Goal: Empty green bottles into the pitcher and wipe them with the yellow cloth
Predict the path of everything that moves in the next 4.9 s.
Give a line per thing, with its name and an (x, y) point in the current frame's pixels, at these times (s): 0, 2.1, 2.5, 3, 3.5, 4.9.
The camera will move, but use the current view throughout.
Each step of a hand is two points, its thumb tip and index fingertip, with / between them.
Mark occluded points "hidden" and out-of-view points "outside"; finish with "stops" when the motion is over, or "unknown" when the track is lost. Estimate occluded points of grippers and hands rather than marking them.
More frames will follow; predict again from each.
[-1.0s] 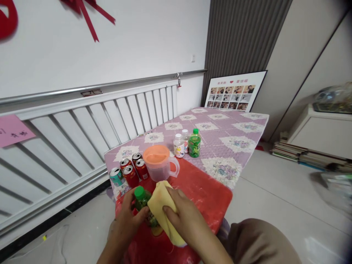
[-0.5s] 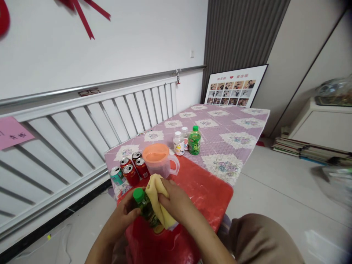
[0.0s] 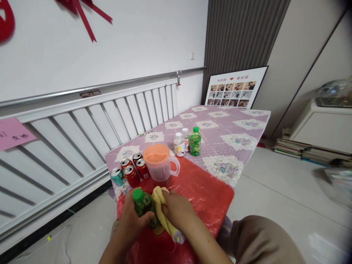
green plastic bottle: (145, 208) (148, 203) (148, 202) (149, 201) (148, 205) (175, 208)
yellow cloth: (164, 214) (202, 199) (203, 199) (204, 193) (204, 199) (204, 199)
left hand: (149, 208)/(139, 190) (148, 200)/(141, 183) (148, 199)/(140, 183) (148, 199)/(139, 183) (149, 211)/(138, 193) (170, 236)/(166, 202)
right hand: (166, 204)/(163, 198) (201, 192)/(197, 179) (208, 193)/(200, 180) (195, 203)/(189, 185) (194, 202)/(191, 185) (175, 216)/(172, 200)

